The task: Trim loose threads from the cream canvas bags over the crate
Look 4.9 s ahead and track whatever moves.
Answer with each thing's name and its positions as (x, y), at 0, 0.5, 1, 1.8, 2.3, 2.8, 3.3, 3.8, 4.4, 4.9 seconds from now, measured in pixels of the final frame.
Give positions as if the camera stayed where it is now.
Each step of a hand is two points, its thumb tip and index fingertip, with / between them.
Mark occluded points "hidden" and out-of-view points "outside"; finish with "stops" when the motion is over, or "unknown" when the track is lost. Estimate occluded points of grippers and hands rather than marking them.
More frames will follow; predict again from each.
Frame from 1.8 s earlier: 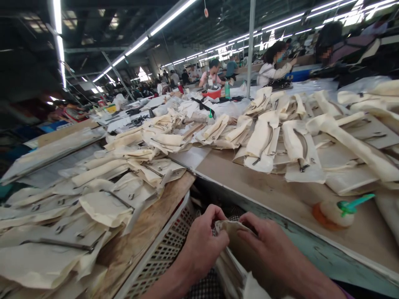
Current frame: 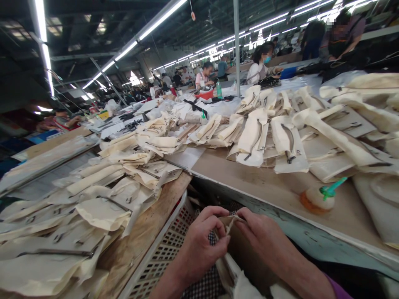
cream canvas bag: (241, 264) (244, 263) (247, 264) (247, 259) (248, 262) (248, 264) (246, 261) (249, 261) (248, 257) (242, 256)
left hand: (223, 240)/(224, 240) (227, 230)/(229, 230) (229, 226)/(240, 231) (230, 225)/(237, 230) (232, 225)/(238, 230) (233, 225)/(231, 237) (231, 222)/(228, 226) (230, 226)/(236, 229) (231, 220)/(236, 224) (226, 230)/(226, 223)
right hand: (241, 222)/(237, 226) (240, 224)/(236, 226) (246, 222)/(236, 225) (251, 221)/(236, 225) (252, 223)/(244, 230) (248, 224)/(245, 230) (239, 220)/(241, 221) (241, 225)/(242, 220) (245, 219)/(242, 227) (242, 219)/(243, 228)

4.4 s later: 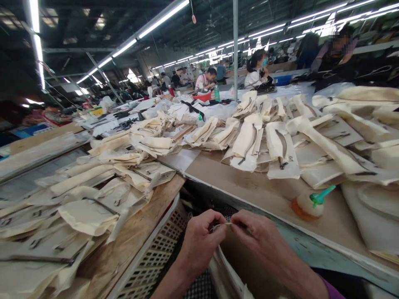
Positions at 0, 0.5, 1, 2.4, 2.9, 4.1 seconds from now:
left hand: (222, 227)/(227, 232) (217, 238)/(216, 231) (214, 242)/(221, 239) (223, 234)/(227, 230) (224, 231)/(232, 231) (226, 231)/(228, 235)

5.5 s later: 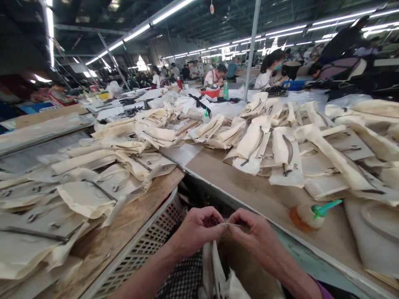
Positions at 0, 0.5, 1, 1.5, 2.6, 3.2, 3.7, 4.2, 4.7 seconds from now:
cream canvas bag: (236, 267) (236, 268) (237, 260) (239, 261) (239, 266) (234, 242) (232, 242) (237, 246) (241, 219)
left hand: (227, 229)/(224, 231) (220, 228)/(225, 233) (218, 222)/(223, 227) (219, 218)/(220, 222) (226, 220)/(227, 231) (221, 207)/(219, 206) (217, 208)/(217, 209) (220, 209)/(222, 218) (228, 196)/(228, 207)
right hand: (233, 227)/(230, 232) (229, 226)/(228, 231) (237, 225)/(230, 223) (236, 219)/(228, 220) (230, 221)/(227, 233) (232, 210)/(226, 211) (229, 210)/(224, 213) (234, 213)/(230, 223) (243, 199)/(239, 209)

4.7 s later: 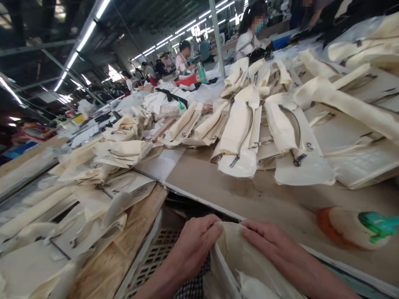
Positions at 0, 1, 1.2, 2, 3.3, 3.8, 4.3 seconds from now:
cream canvas bag: (246, 266) outside outside hidden outside outside outside
left hand: (221, 224)/(224, 239) (216, 257)/(223, 267) outside/(226, 298) unknown
right hand: (241, 229)/(240, 245) (239, 260)/(240, 282) (239, 292)/outside unknown

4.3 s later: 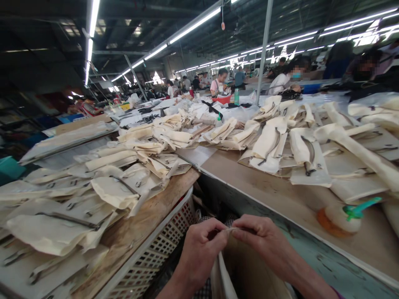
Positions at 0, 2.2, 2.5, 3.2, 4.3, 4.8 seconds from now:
cream canvas bag: (244, 269) (258, 272) (258, 271) (242, 270) (238, 279) (233, 277)
left hand: (227, 232)/(232, 240) (233, 266)/(229, 237) (234, 266)/(233, 244) (220, 245)/(227, 245) (224, 251)/(229, 257) (219, 250)/(230, 249)

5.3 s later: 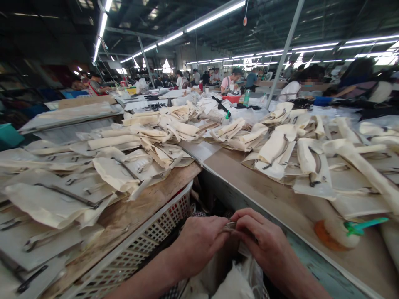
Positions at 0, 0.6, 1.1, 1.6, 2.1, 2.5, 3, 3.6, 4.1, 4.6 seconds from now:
cream canvas bag: (231, 271) (232, 274) (237, 269) (234, 260) (241, 269) (240, 274) (245, 274) (247, 269) (250, 275) (252, 278)
left hand: (228, 233)/(229, 235) (231, 237)/(225, 247) (233, 235)/(232, 232) (239, 228)/(228, 235) (241, 236)/(236, 239) (241, 237)/(253, 238) (246, 236)/(248, 240) (248, 235)/(257, 237) (251, 238)/(255, 240) (251, 241)/(253, 245)
right hand: (241, 229)/(238, 237) (238, 230)/(237, 236) (239, 230)/(237, 234) (249, 240)/(253, 228) (260, 243)/(251, 237) (265, 248)/(251, 243) (264, 241)/(255, 242) (267, 240)/(256, 235) (269, 247)/(259, 244) (269, 246)/(262, 237)

